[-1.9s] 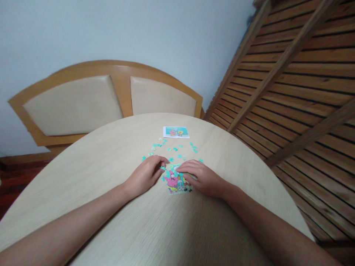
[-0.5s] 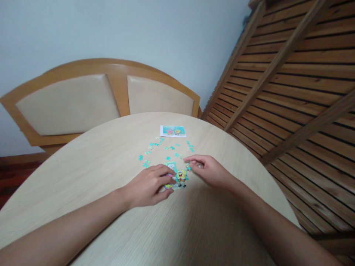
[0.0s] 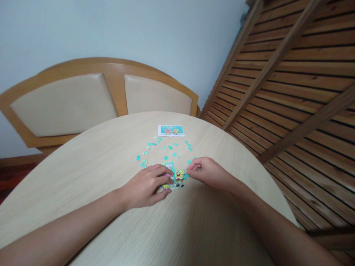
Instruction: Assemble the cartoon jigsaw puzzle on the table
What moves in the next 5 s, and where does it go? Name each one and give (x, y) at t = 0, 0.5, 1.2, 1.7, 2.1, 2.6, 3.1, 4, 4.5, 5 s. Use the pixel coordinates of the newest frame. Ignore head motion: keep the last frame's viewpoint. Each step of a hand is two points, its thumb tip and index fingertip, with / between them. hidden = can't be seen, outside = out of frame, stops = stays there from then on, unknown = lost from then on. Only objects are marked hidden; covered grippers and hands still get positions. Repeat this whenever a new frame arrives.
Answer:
right hand: (187, 173)/(187, 174) (188, 173)/(191, 177) (189, 178)/(187, 175) (187, 179)/(187, 179) (188, 177)/(186, 181) (204, 155)/(202, 156) (197, 164)/(192, 161) (200, 170)/(197, 166) (184, 171)/(182, 172) (184, 174)/(183, 175)

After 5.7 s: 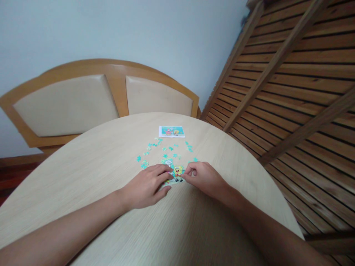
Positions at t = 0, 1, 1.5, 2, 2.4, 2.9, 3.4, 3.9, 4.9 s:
small turquoise puzzle piece: (187, 143) (187, 143) (187, 143) (186, 145) (183, 158) (182, 162) (186, 165) (187, 171) (185, 171)
right hand: (183, 175)/(185, 178) (197, 156)/(192, 148) (194, 155)/(191, 147) (190, 153)/(184, 146) (184, 161)/(183, 162) (183, 164)/(181, 161) (185, 168)/(186, 164) (187, 168)/(185, 169) (185, 171)/(184, 167)

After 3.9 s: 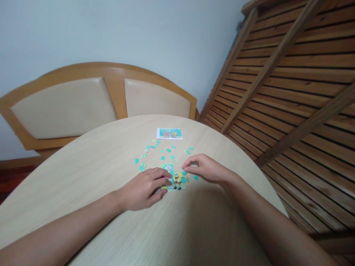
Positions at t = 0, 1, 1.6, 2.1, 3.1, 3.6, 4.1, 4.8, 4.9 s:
small turquoise puzzle piece: (187, 166) (187, 166) (187, 166) (188, 168) (178, 169) (177, 170) (177, 169) (178, 170) (178, 172)
right hand: (184, 170)/(182, 171) (183, 173)/(181, 169) (189, 169)/(186, 164) (190, 170)/(187, 166) (178, 168)/(176, 169) (177, 169)/(174, 170) (177, 169)/(174, 168) (179, 168)/(178, 169) (180, 166)/(180, 169)

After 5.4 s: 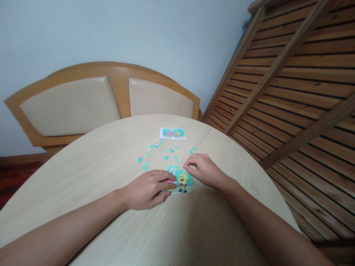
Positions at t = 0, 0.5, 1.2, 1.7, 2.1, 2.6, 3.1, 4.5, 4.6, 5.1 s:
turquoise and yellow puzzle piece: hidden (145, 168) hidden hidden hidden (150, 164) (157, 166) stops
left hand: (169, 194)/(179, 189) (169, 191)/(177, 189) (146, 166)/(149, 165) (146, 164)/(151, 164) (150, 165)/(153, 164) (150, 165)/(155, 164) (153, 165)/(157, 165) (150, 160)/(150, 152) (149, 159)/(149, 152) (153, 158)/(153, 154)
right hand: (185, 166)/(185, 170) (185, 167)/(184, 169) (192, 171)/(191, 158) (191, 165)/(188, 164) (187, 166)/(183, 166) (187, 166)/(183, 166) (187, 166)/(182, 166) (186, 162)/(182, 158) (187, 161)/(183, 158) (188, 160)/(187, 158)

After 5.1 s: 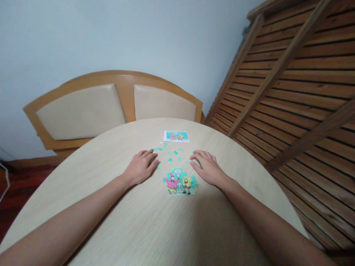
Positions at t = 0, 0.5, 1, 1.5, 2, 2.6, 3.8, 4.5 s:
left hand: (158, 160)/(157, 156) (157, 159)/(158, 158) (158, 161)/(159, 159) (156, 162)/(157, 163) (157, 163)/(158, 160) (157, 162)/(160, 159) (156, 162)/(158, 157) (165, 166)/(165, 162)
right hand: (192, 162)/(190, 160) (193, 163)/(191, 162) (191, 164)/(190, 162) (191, 164)/(190, 161) (191, 164)/(189, 161) (192, 164)/(189, 161) (181, 188)/(175, 170) (180, 187)/(175, 169)

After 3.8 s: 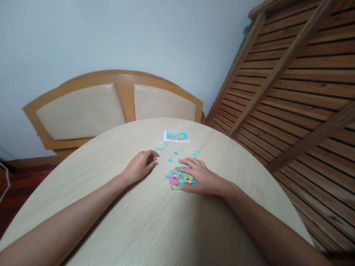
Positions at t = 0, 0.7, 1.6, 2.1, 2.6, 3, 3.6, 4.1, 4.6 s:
turquoise and yellow puzzle piece: hidden (165, 170) (170, 173) (167, 177) (168, 181) (168, 187) stops
left hand: (156, 162)/(158, 157) (165, 167)/(165, 162) (173, 178)/(170, 173) (169, 180)/(173, 177) (167, 180)/(169, 181) (168, 186)/(171, 187) (171, 188)/(173, 189) (167, 187)/(168, 178) (153, 163)/(155, 160)
right hand: (181, 189)/(175, 171) (180, 188)/(175, 169) (172, 180)/(172, 179) (175, 176)/(174, 177) (172, 191)/(170, 178) (173, 194)/(170, 182) stops

